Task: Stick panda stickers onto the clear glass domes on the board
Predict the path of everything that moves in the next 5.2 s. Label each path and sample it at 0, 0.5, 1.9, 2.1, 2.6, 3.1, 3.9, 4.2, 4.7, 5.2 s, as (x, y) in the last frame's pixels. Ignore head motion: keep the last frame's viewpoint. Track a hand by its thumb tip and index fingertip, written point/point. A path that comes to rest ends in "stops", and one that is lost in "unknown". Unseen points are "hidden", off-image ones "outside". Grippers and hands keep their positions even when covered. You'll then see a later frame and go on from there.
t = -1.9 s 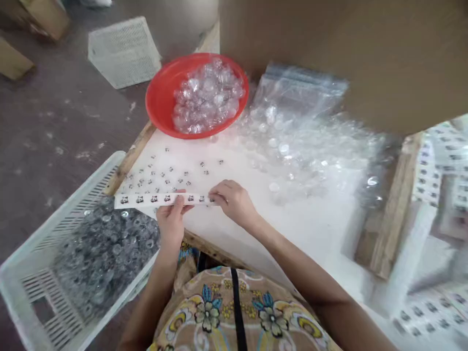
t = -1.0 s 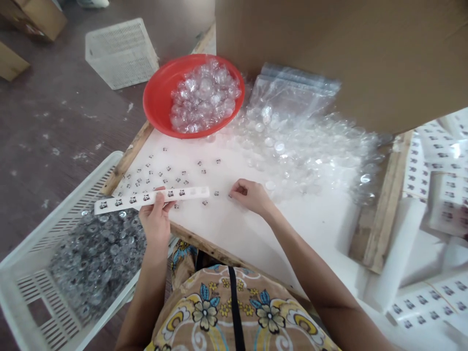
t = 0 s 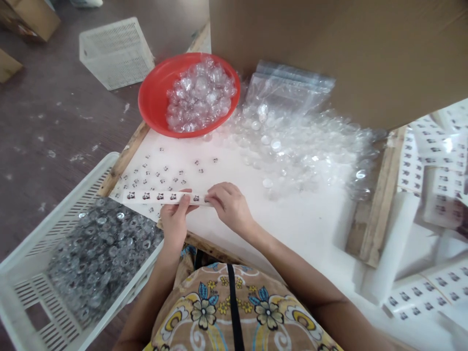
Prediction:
white strip of panda stickers: (172, 198) (165, 196) (161, 197) (162, 197) (148, 195) (106, 204) (112, 202) (121, 196) (129, 197) (128, 196)
left hand: (189, 196)/(190, 193) (175, 192)/(174, 190) (171, 193)/(171, 192) (173, 192)/(171, 191) (157, 191)/(156, 189) (114, 197)/(114, 196) (120, 194)/(120, 193) (127, 188)/(129, 187) (133, 191)/(133, 189) (134, 191)/(133, 189)
right hand: (209, 196)/(207, 200) (242, 203)/(245, 205) (243, 205)/(244, 198) (241, 208)/(242, 201) (220, 192)/(229, 170) (137, 203)/(138, 184) (216, 154)/(212, 150) (224, 160)/(226, 143) (225, 180)/(221, 163) (231, 182)/(226, 173)

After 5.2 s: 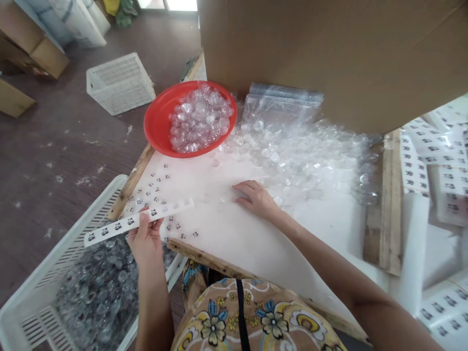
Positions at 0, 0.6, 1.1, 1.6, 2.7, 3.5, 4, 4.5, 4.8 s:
right hand: (238, 196)/(232, 187) (227, 203)/(222, 197) (222, 187)/(216, 185) (206, 206)/(200, 197) (204, 196)/(198, 197) (208, 216)/(205, 210) (214, 220)/(205, 214) (213, 218)/(206, 217) (231, 209)/(225, 206)

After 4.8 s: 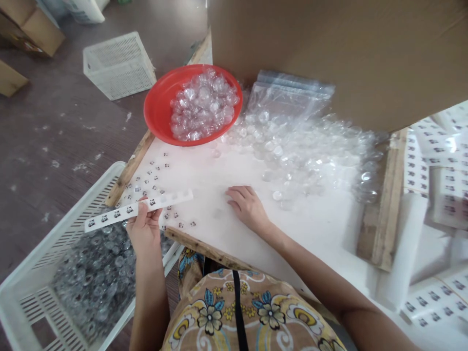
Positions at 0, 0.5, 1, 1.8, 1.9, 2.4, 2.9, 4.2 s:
white strip of panda stickers: (140, 208) (144, 206) (143, 206) (147, 204) (147, 204) stops
left hand: (144, 202)/(143, 200) (150, 200)/(147, 197) (149, 200)/(147, 198) (154, 199)/(150, 196) (155, 198)/(151, 197) (157, 198)/(154, 197) stops
right hand: (230, 200)/(224, 197) (235, 205)/(229, 204) (240, 193)/(235, 183) (256, 196)/(254, 185) (257, 200)/(256, 189) (256, 206)/(253, 201) (259, 204)/(256, 200) (251, 187)/(246, 185)

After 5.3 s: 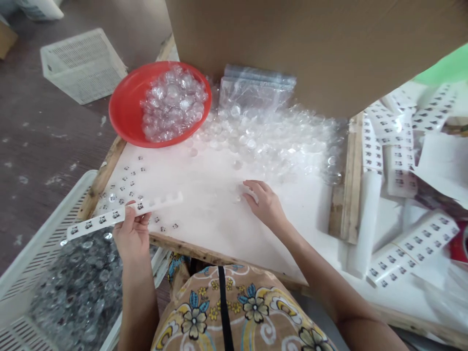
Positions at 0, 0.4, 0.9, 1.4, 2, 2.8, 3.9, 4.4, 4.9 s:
right hand: (247, 193)/(242, 184) (235, 219)/(229, 213) (245, 213)/(245, 207) (250, 211)/(247, 210) (244, 190)/(236, 188) (238, 179)/(230, 177) (234, 181)/(232, 171) (233, 182)/(232, 173) (230, 171)/(227, 162)

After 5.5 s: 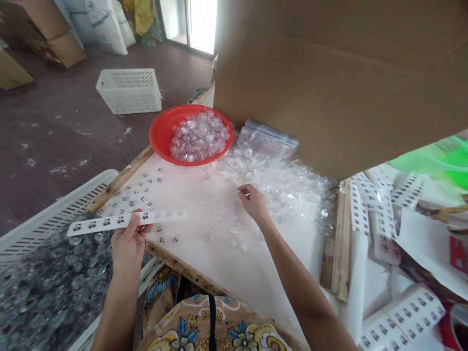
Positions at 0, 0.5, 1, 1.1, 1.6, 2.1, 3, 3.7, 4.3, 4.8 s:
white strip of panda stickers: (128, 220) (112, 237) (108, 244) (109, 246) (114, 242) (93, 238) (127, 229) (135, 222) (136, 221) (149, 223)
left hand: (140, 214)/(138, 213) (122, 229)/(122, 229) (122, 234)/(120, 234) (123, 236)/(120, 235) (127, 234)/(125, 233) (110, 230)/(108, 228) (140, 223)/(134, 221) (148, 215)/(143, 214) (147, 215)/(142, 215) (156, 218)/(156, 217)
right hand: (241, 194)/(238, 191) (247, 195)/(244, 193) (257, 203)/(250, 198) (255, 205)/(248, 200) (252, 207)/(248, 200) (250, 205)/(245, 200) (263, 210)/(257, 203) (266, 211)/(262, 203) (249, 214)/(241, 207) (209, 213)/(204, 209)

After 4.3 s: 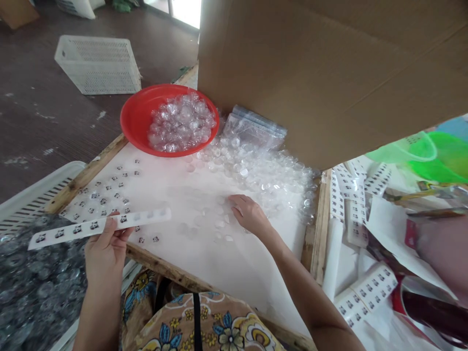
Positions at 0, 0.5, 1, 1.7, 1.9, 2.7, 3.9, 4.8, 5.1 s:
white strip of panda stickers: (102, 225) (119, 227) (117, 232) (86, 237) (94, 237) (105, 235) (131, 234) (136, 231) (143, 237)
small panda sticker: hidden (139, 222) (141, 226) (169, 194) (169, 194) (152, 199) (168, 191) stops
small panda sticker: hidden (124, 225) (130, 228) (100, 233) (105, 233) (100, 235) (129, 233) (184, 193) (177, 193)
left hand: (117, 217)/(112, 217) (127, 222)/(128, 218) (126, 229)/(134, 222) (93, 234)/(103, 231) (99, 233)/(109, 229) (96, 234)/(114, 227) (146, 242)/(144, 231) (145, 234)/(146, 224) (149, 238)/(151, 227)
right hand: (234, 208)/(226, 201) (190, 211)/(184, 208) (143, 225)/(141, 229) (169, 194)/(168, 195) (169, 192)/(167, 193) (149, 202)/(152, 203) (133, 231)/(126, 233) (187, 191)/(185, 191) (186, 190)/(182, 186)

